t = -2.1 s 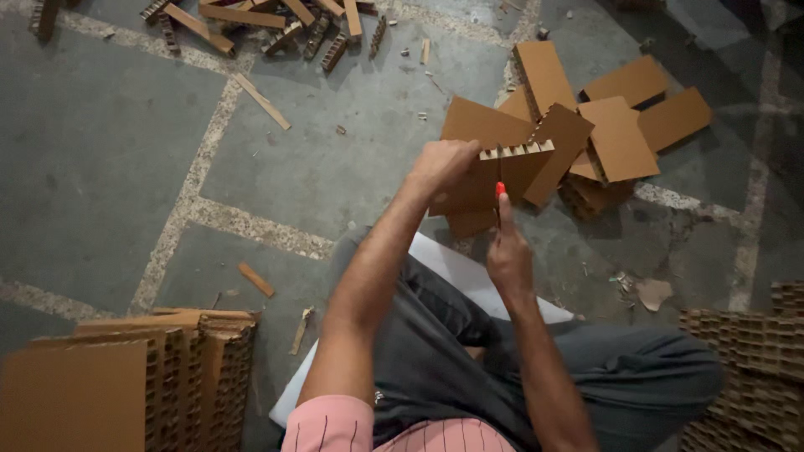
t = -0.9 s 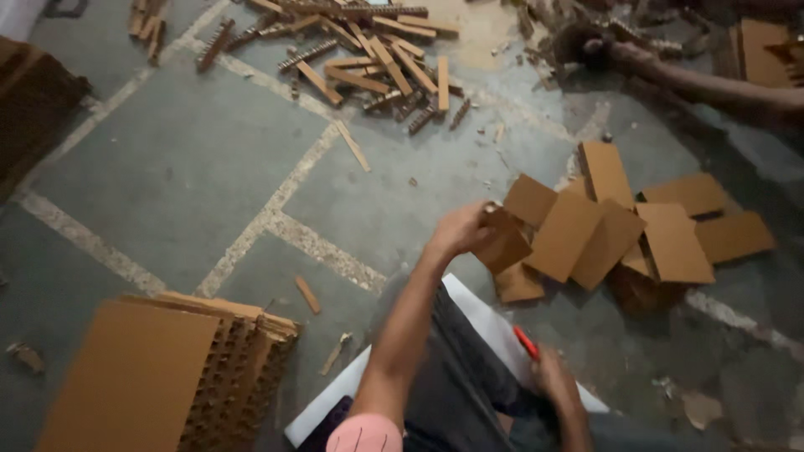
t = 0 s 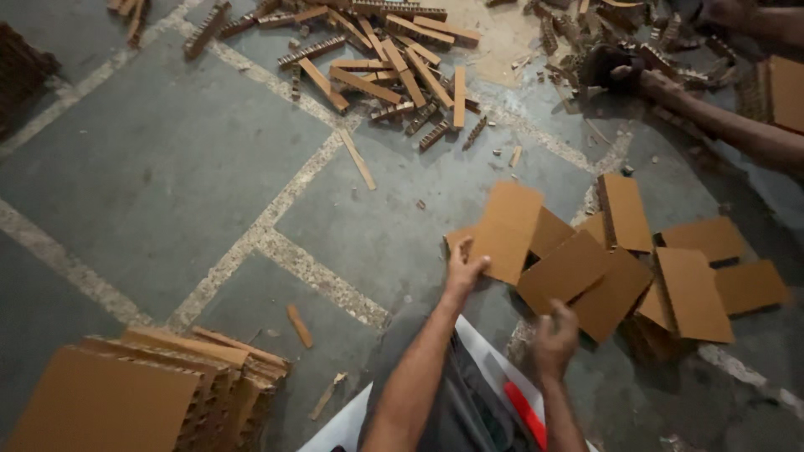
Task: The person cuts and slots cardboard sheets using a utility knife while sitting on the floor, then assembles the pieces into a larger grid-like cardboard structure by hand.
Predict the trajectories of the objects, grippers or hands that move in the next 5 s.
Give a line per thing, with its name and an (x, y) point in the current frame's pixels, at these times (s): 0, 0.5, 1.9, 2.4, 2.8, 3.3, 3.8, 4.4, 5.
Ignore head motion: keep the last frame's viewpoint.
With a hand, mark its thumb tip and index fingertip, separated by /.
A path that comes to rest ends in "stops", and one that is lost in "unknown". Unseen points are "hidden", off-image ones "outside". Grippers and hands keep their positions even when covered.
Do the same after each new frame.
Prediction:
bunch of honeycomb cardboard pieces: (505, 231) (473, 238) (489, 215) (467, 216) (528, 272) (548, 285) (545, 277) (522, 267) (532, 271)
small cardboard rectangle: (565, 272) (564, 283) (588, 273) (579, 292) (583, 297) (580, 286) hidden hidden hidden
small cardboard rectangle: (693, 294) (693, 294) (693, 294) (693, 294) (693, 294) (693, 294) (693, 294) (687, 278) (699, 298)
left hand: (488, 255)/(474, 235) (463, 260)/(450, 255) (474, 244)/(466, 241) (465, 240)/(452, 237) (508, 286)/(497, 274) (541, 317)/(527, 296) (545, 296)/(536, 258) (537, 290)/(541, 252) (544, 297)/(541, 254)
right hand: (547, 318)/(553, 304) (562, 297)/(619, 311) (579, 273)/(595, 296) (571, 286)/(626, 283) (574, 301)/(599, 295) (553, 300)/(616, 283) (559, 304)/(562, 286) (656, 294)/(711, 289) (714, 312)/(746, 317)

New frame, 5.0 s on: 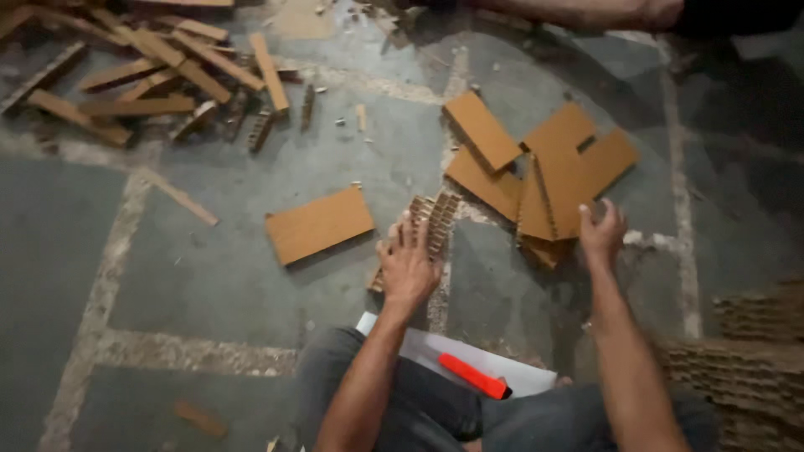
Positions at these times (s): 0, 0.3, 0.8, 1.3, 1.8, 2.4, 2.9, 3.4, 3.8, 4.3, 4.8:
bunch of honeycomb cardboard pieces: (421, 239) (422, 237) (423, 232) (418, 235) (421, 240) (379, 237) (381, 233) (381, 227) (381, 224) (374, 226) (385, 226)
small cardboard rectangle: (568, 195) (542, 197) (536, 227) (509, 249) (448, 237) hidden hidden hidden hidden hidden hidden
small cardboard rectangle: (484, 183) (484, 183) (484, 183) (484, 183) (484, 183) (484, 183) (444, 172) (467, 110) (480, 161) (519, 208) (443, 206)
small cardboard rectangle: (481, 129) (481, 129) (481, 129) (481, 129) (481, 129) (481, 129) (481, 129) (472, 84) hidden hidden hidden
left hand: (440, 259)/(423, 218) (441, 261)/(424, 216) (440, 261)/(426, 215) (434, 259)/(418, 214) (436, 258)/(392, 216) (425, 242)/(383, 205) (429, 240)/(386, 203) (428, 235)/(387, 197) (426, 232)/(384, 193) (421, 233)/(378, 194) (432, 229)/(390, 195)
right hand: (582, 203)/(606, 196) (540, 215)/(568, 200) (532, 241)/(543, 240) (509, 271)/(558, 243) (448, 253)/(450, 238) (437, 243)/(429, 230) (464, 205)/(488, 174) (465, 131)/(489, 121) (499, 189)/(503, 178) (518, 216)/(546, 209) (450, 220)/(474, 192)

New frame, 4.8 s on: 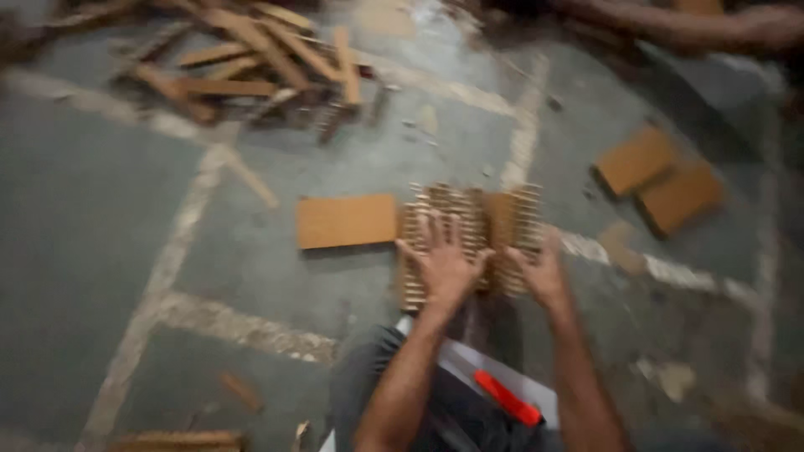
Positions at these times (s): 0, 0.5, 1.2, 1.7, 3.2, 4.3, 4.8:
bunch of honeycomb cardboard pieces: (443, 245) (456, 238) (463, 244) (456, 245) (527, 244) (500, 271) (520, 266)
small cardboard rectangle: (681, 197) (681, 197) (736, 171) (605, 153) hidden hidden hidden
left hand: (491, 254)/(453, 215) (492, 257)/(453, 212) (494, 266)/(456, 220) (488, 264)/(450, 215) (464, 276)/(431, 228) (455, 272)/(432, 265) (463, 287)/(446, 250)
right hand: (509, 247)/(538, 222) (554, 226)/(551, 226) (705, 191)/(729, 206) (596, 166)/(606, 166) (549, 269)/(560, 269) (541, 284)/(540, 268) (556, 289)/(563, 273)

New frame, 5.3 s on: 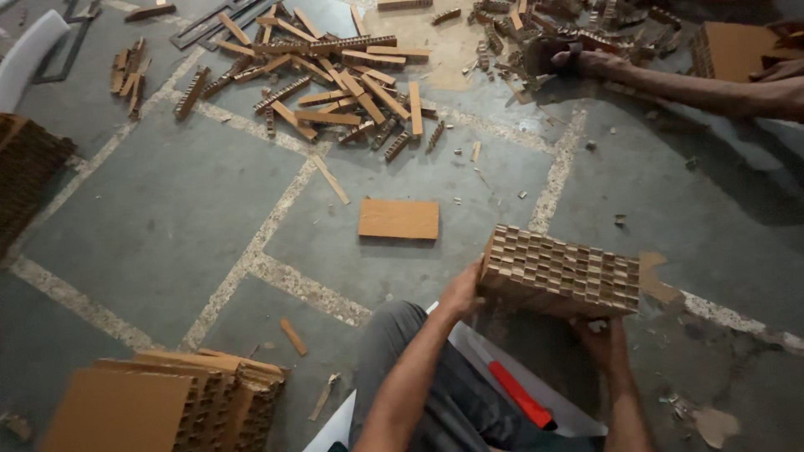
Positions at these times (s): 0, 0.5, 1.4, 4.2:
bunch of honeycomb cardboard pieces: (559, 274) (546, 291) (555, 276) hidden
left hand: (487, 300)/(482, 253) (491, 282)/(483, 276) (487, 271)/(491, 274) outside
right hand: (570, 313)/(590, 296) (584, 306)/(588, 323) (583, 335)/(587, 317) outside

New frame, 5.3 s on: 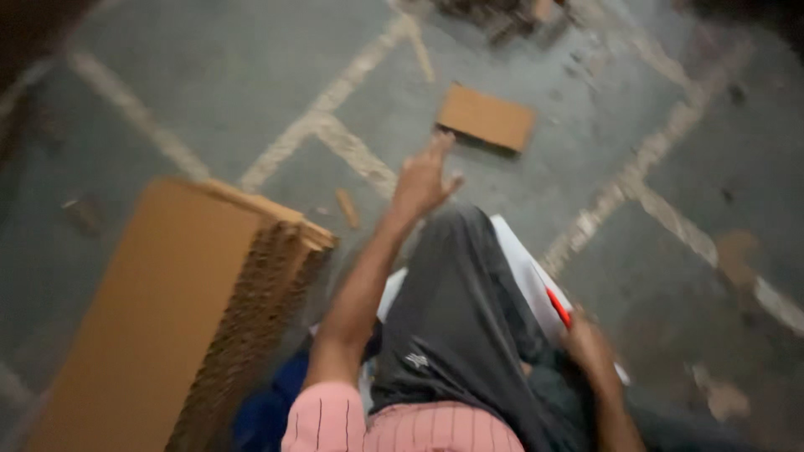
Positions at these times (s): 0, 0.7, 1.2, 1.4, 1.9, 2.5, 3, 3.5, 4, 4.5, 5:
red utility knife: (559, 308) (636, 290) (621, 321) (613, 338) (630, 345) (665, 285) (662, 310) (632, 291) (625, 291) (676, 322) (687, 328)
small cardboard rectangle: (485, 119) (502, 114) (596, 261) (597, 288) (612, 277) stops
long honeycomb cardboard sheet: (144, 320) (144, 320) (144, 320) (144, 320) (144, 320) (144, 320) (144, 320) (144, 320) outside (302, 242) (457, 182)
left hand: (462, 176)/(449, 133) (491, 143)/(483, 103) (552, 301)/(561, 273) (544, 346)/(562, 313) (548, 379)/(542, 361) (552, 387)/(547, 376) (522, 369)/(540, 348) (262, 282)/(228, 224) (192, 384)/(169, 355) (436, 161)/(377, 113) (654, 203)/(625, 148)
right hand: (562, 332)/(573, 316) (630, 316)/(636, 306) (614, 340)/(620, 329) (607, 353)/(614, 341) (618, 348)/(629, 338) (651, 299)/(668, 284) (648, 321)/(658, 309) (626, 312)/(635, 298) (619, 314)/(627, 296) (656, 335)/(665, 318) (661, 333)/(673, 323)

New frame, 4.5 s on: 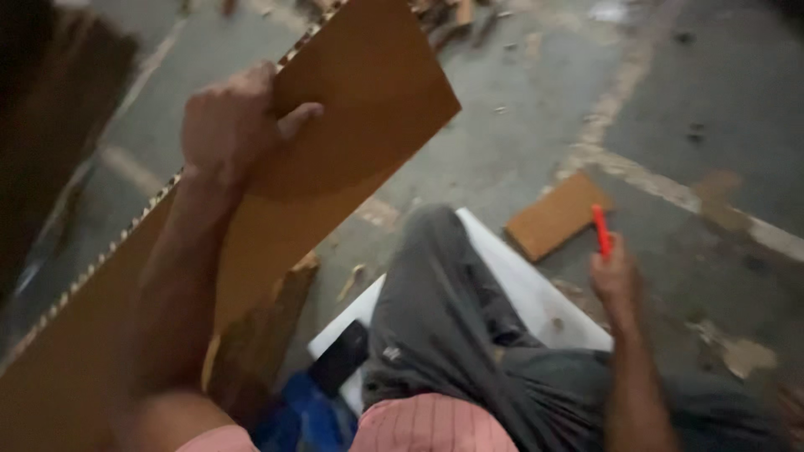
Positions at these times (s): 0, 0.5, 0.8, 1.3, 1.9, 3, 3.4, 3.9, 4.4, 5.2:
red utility knife: (602, 232) (613, 237) (634, 234) (618, 189) (668, 236) (608, 158) (567, 224) (648, 235) (598, 175) hidden
long honeycomb cardboard sheet: (245, 207) (343, 139) (354, 148) (351, 170) (398, 139) (421, 148) (405, 146) (386, 144) (393, 147) (402, 151)
small cardboard rectangle: hidden hidden hidden hidden hidden hidden (632, 147) (677, 143) (677, 143) hidden
left hand: (316, 116)/(264, 89) (511, 119)/(483, 81) (526, 162)/(513, 137) (513, 182)/(500, 166) (554, 131)/(549, 117) (562, 136)/(562, 119) (558, 132)/(561, 114) (506, 135)/(507, 124) (557, 147)/(557, 129) (565, 118)/(580, 109)
right hand: (598, 252)/(607, 236) (606, 251)/(617, 241) (615, 250)/(624, 243) (594, 189)/(603, 186) (639, 242)/(679, 233) (590, 195)/(616, 159) (558, 248)/(576, 209) (624, 246)/(668, 222) (579, 209)/(609, 176) (536, 230)/(548, 206)

